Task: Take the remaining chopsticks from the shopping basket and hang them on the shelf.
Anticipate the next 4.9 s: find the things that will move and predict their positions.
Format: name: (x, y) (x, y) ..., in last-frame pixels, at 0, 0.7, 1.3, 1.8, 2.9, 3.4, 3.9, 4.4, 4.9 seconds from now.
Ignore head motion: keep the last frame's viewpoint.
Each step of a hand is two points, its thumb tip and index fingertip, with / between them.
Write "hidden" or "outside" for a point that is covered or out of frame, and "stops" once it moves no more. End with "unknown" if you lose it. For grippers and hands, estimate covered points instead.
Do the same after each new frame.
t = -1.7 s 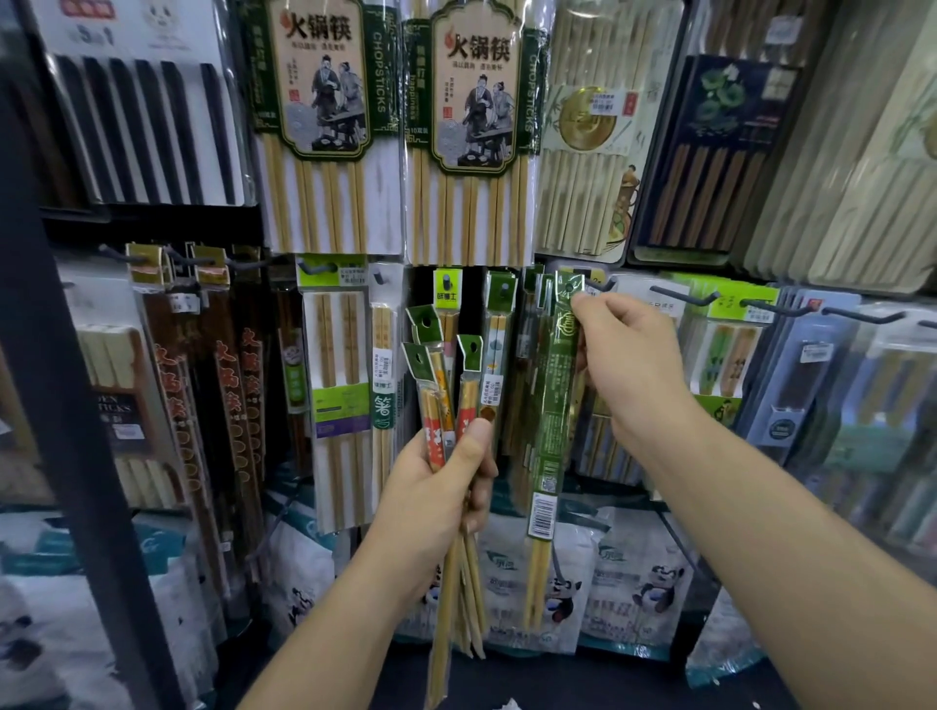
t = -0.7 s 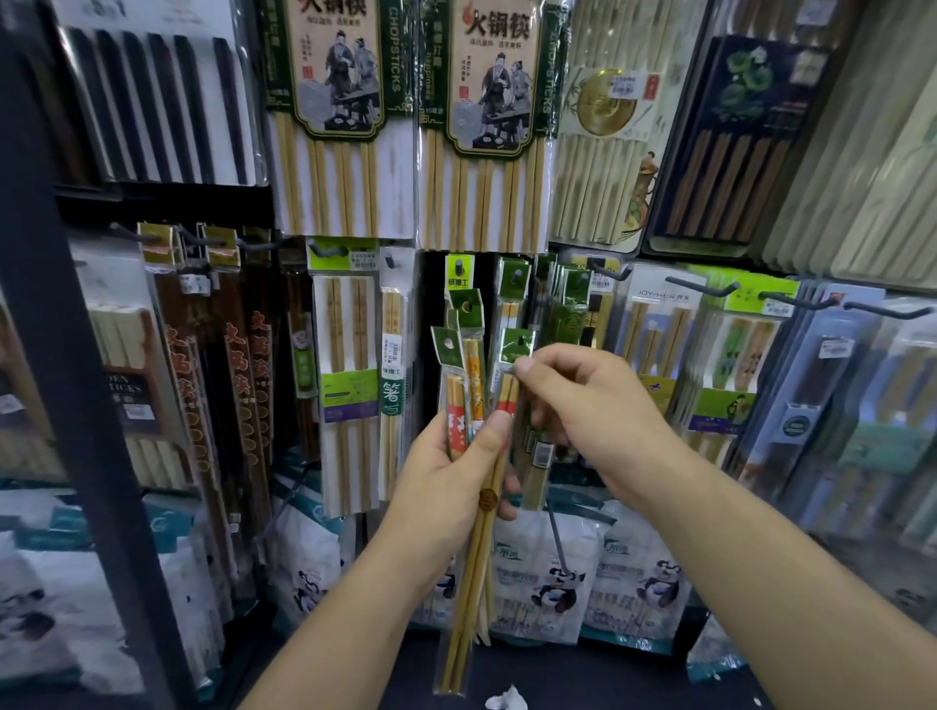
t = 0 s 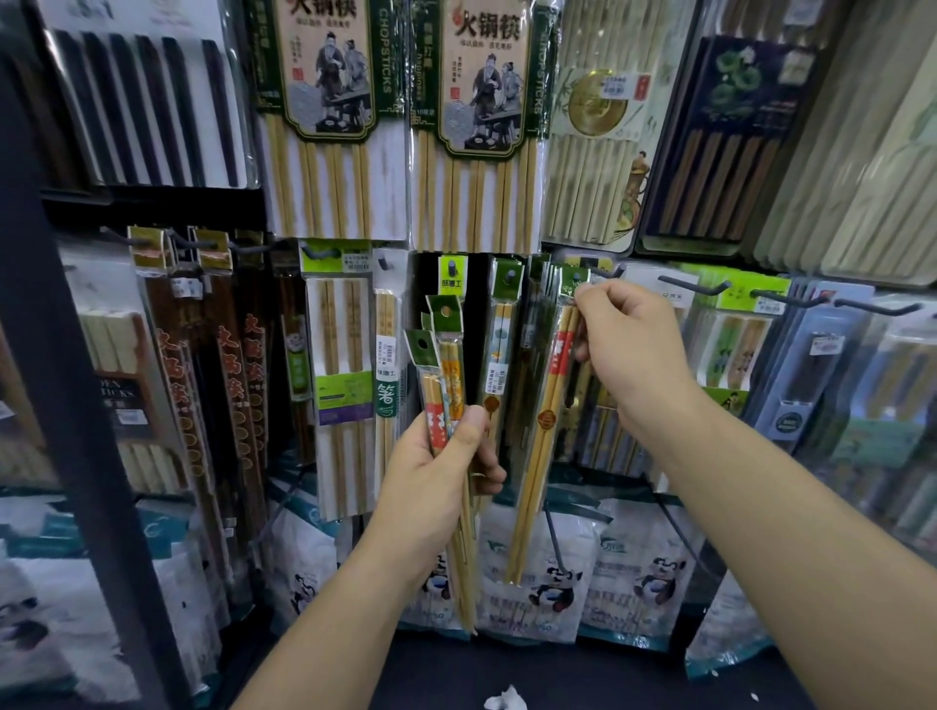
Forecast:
orange-patterned chopstick pack: (460, 454) (476, 469) (525, 422) (555, 426) (543, 411) (543, 411) (543, 411) hidden hidden
green-backed chopstick pack: hidden hidden (456, 489) (449, 497) (557, 435) (575, 423) (575, 423) (549, 419) hidden
red-label chopstick pack: (447, 483) (454, 495) (452, 500) (445, 500) (449, 495) (450, 501) (456, 508) (502, 473) (537, 427)
left hand: (475, 411)/(487, 427) (485, 416)/(511, 407) (472, 413)/(496, 406) (476, 414)/(488, 425) (479, 421)/(498, 425) (454, 407)/(468, 446) (470, 429)/(480, 446) (523, 404)/(541, 413) (567, 380)/(568, 368)
right hand: (584, 288)/(575, 323) (522, 327)/(517, 349) (580, 284)/(568, 333) (581, 292)/(589, 345) (573, 300)/(576, 338) (591, 285)/(603, 332) (587, 290)/(611, 334) (554, 330)/(545, 356) (592, 275)/(584, 315)

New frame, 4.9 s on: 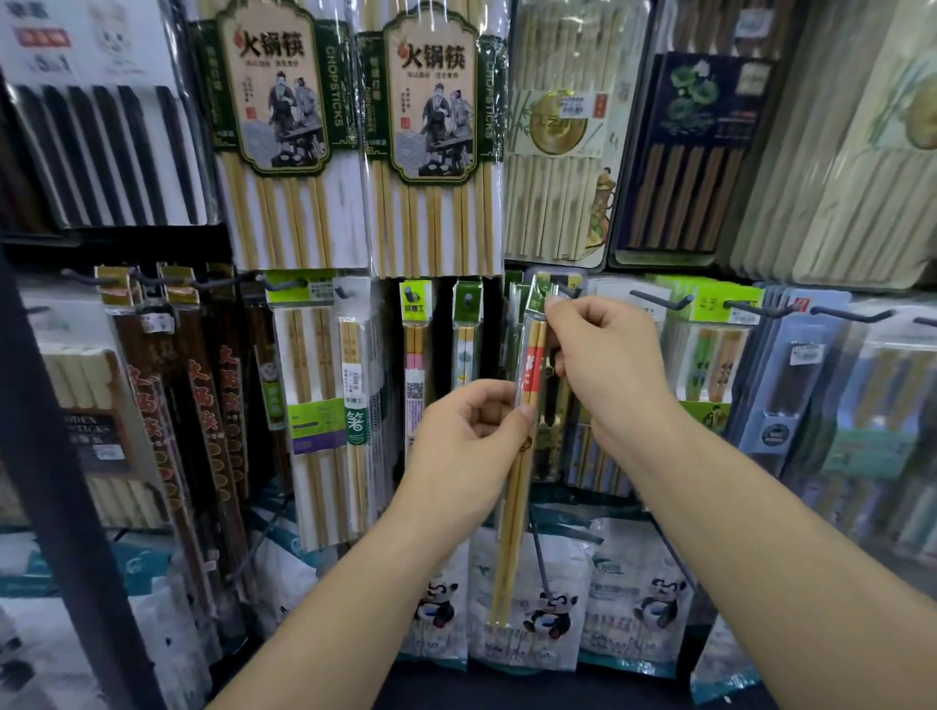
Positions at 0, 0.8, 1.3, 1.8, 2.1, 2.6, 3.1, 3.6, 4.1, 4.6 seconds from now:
red-label chopstick pack: (521, 447) (526, 413) (522, 417) (522, 402) (524, 419) stops
left hand: (529, 403)/(531, 390) (539, 363)/(495, 338) (523, 323)/(508, 332) (523, 352)/(494, 354) (526, 471)/(483, 441) outside outside outside outside outside
right hand: (552, 295)/(544, 336) (551, 344)/(540, 348) (541, 359)/(516, 342) (538, 377)/(520, 366) (548, 475)/(534, 446) outside outside outside outside outside

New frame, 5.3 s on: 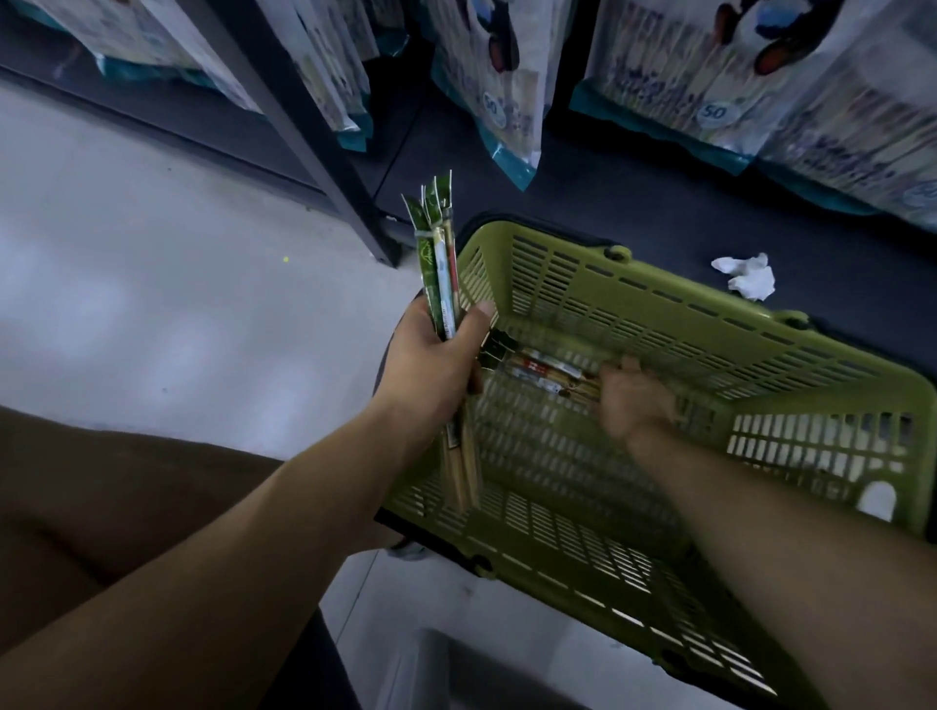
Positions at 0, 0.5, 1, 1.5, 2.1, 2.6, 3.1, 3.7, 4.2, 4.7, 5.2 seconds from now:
orange-patterned chopstick pack: hidden hidden (549, 386) (560, 386) (569, 385) (582, 386) outside hidden hidden hidden hidden
blue-patterned chopstick pack: hidden hidden hidden (450, 340) (420, 325) (453, 321) (817, 246) hidden hidden hidden hidden
bunch of green chopstick packs: (451, 344) (449, 352) (471, 366) (476, 362) (443, 341) (474, 336) outside hidden hidden hidden hidden
left hand: (484, 297)/(468, 322) (481, 304)/(468, 331) (524, 314)/(504, 320) (524, 316)/(515, 307) (474, 313)/(464, 320) (512, 305)/(504, 306) outside unknown
right hand: (608, 393)/(607, 377) (588, 404)/(589, 388) (558, 386)/(579, 388) (476, 388)/(497, 394) (573, 399)/(581, 388) (586, 408)/(596, 403) (891, 489)/outside unknown

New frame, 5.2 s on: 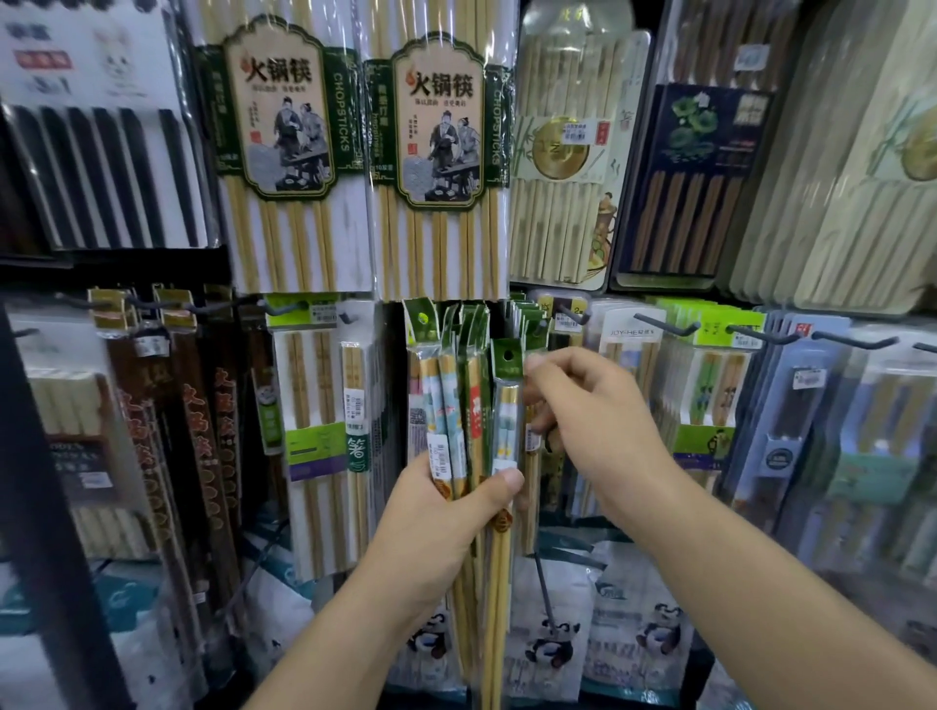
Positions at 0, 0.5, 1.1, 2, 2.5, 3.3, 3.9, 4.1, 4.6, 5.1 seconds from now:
blue-patterned chopstick pack: (501, 520) (529, 473) (527, 444) hidden hidden hidden hidden hidden hidden hidden
green-backed chopstick pack: hidden hidden (478, 492) (536, 481) (534, 465) hidden hidden hidden hidden hidden
red-label chopstick pack: (477, 468) (459, 493) (459, 501) (457, 520) (480, 520) (535, 487) (516, 458) (516, 458) hidden hidden
green-backed chopstick pack: hidden hidden hidden hidden (465, 488) (458, 511) (480, 523) (485, 516) (530, 479) (535, 485)
blue-patterned chopstick pack: hidden hidden hidden hidden hidden hidden (458, 502) (456, 494) (444, 505) (440, 508)
blue-patterned chopstick pack: (444, 483) (423, 483) (423, 483) (423, 487) (437, 493) (418, 490) (432, 494) (429, 492) (422, 493) (419, 493)
bunch of green chopstick packs: (460, 490) (444, 493) (444, 500) (442, 505) (449, 511) (434, 512) stops
left hand: (520, 470)/(505, 442) (486, 469)/(490, 454) (491, 473)/(484, 455) (490, 462)/(479, 466) (499, 465)/(498, 474) (476, 452)/(474, 454) (507, 477)/(489, 462) (501, 460)/(492, 454) (474, 456)/(481, 462) (468, 464)/(482, 435)
right hand: (531, 355)/(522, 377) (551, 329)/(542, 368) (551, 337)/(555, 382) (556, 329)/(565, 373) (507, 357)/(499, 382) (548, 339)/(556, 389) (512, 359)/(512, 402) (526, 351)/(518, 388) (548, 324)/(549, 367) (547, 338)/(563, 384)

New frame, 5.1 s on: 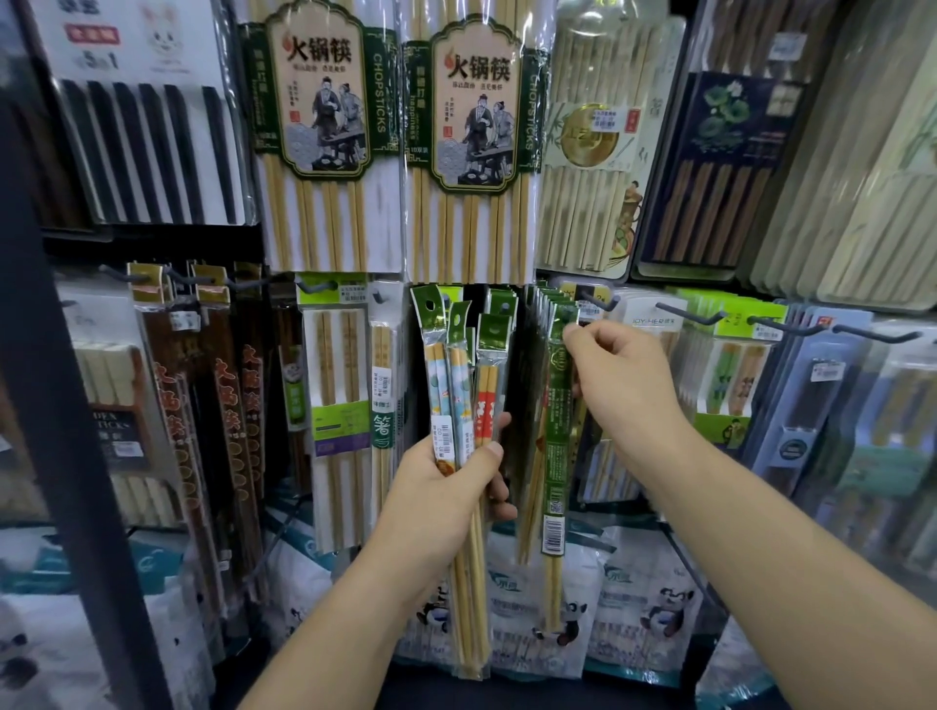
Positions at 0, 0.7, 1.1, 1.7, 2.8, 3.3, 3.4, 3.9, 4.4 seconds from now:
red-label chopstick pack: (482, 490) (506, 488) (557, 458) (556, 447) (534, 470) stops
green-backed chopstick pack: hidden hidden hidden hidden (489, 483) (492, 459) (493, 456) (486, 416) hidden
blue-patterned chopstick pack: (466, 483) (481, 487) (463, 487) (468, 498) (476, 505) (447, 489) (443, 490) (443, 484) (485, 470)
blue-patterned chopstick pack: (445, 468) (459, 475) (445, 472) (448, 479) (449, 480) (419, 471) (415, 471) (416, 473) (427, 472)
bunch of green chopstick packs: (460, 490) (471, 495) (456, 494) (457, 498) (458, 505) (431, 490) (426, 490) (425, 492) (433, 499)
left hand: (493, 443)/(508, 415) (521, 456)/(522, 437) (490, 446)/(505, 433) (495, 449)/(512, 440) (486, 428)/(502, 429) (445, 418)/(464, 425) (444, 417)/(461, 427) (457, 421)/(463, 429) (467, 421)/(487, 430)
right hand: (573, 323)/(587, 368) (530, 355)/(517, 382) (577, 310)/(569, 356) (561, 328)/(575, 379) (515, 361)/(513, 398) (517, 311)/(529, 358) (516, 309)/(532, 359) (511, 335)/(514, 374) (502, 333)/(499, 373)

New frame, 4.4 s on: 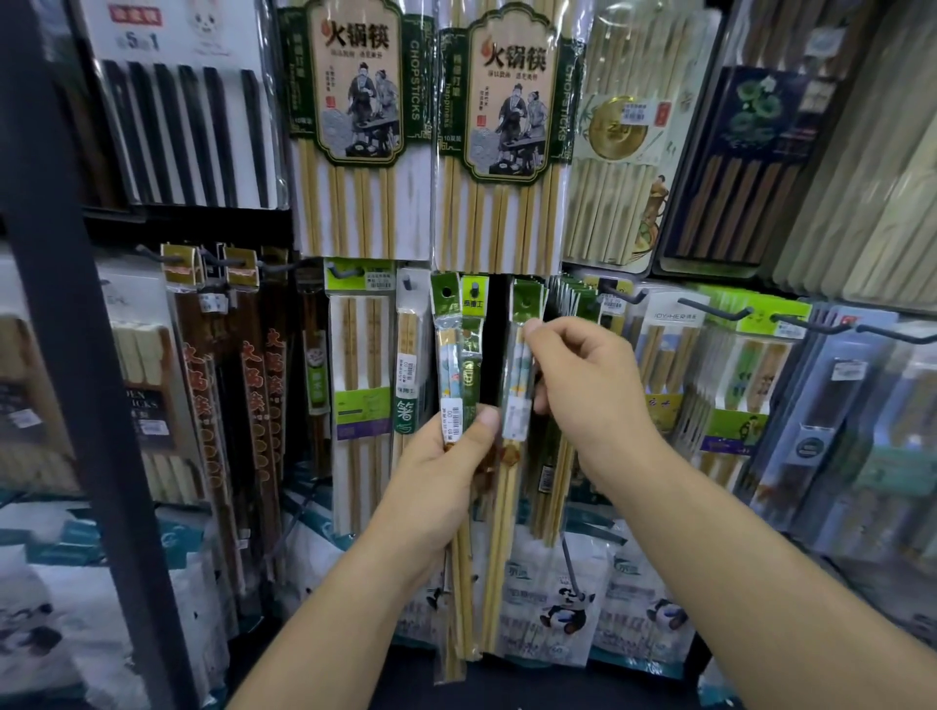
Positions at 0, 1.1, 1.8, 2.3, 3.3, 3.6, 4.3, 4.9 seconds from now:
blue-patterned chopstick pack: (509, 457) (522, 410) (522, 410) (522, 410) hidden hidden hidden hidden
blue-patterned chopstick pack: (454, 457) (471, 452) (559, 460) (579, 460) (592, 459) (582, 455) (581, 456) (577, 419)
bunch of green chopstick packs: (460, 483) (474, 481) (498, 480) (486, 477) (488, 477) (488, 476) (489, 480) (517, 498)
left hand: (494, 408)/(514, 417) (485, 414)/(489, 435) (499, 417)/(507, 438) (492, 416)/(500, 436) (499, 416)/(504, 434) (499, 416)/(504, 436) (500, 416)/(503, 436) (521, 422)/(529, 414)
right hand: (530, 322)/(525, 362) (528, 348)/(519, 382) (604, 322)/(585, 377) (589, 322)/(609, 384) (603, 306)/(622, 360) (603, 311)/(613, 372) (595, 316)/(607, 358) (609, 328)/(609, 369)

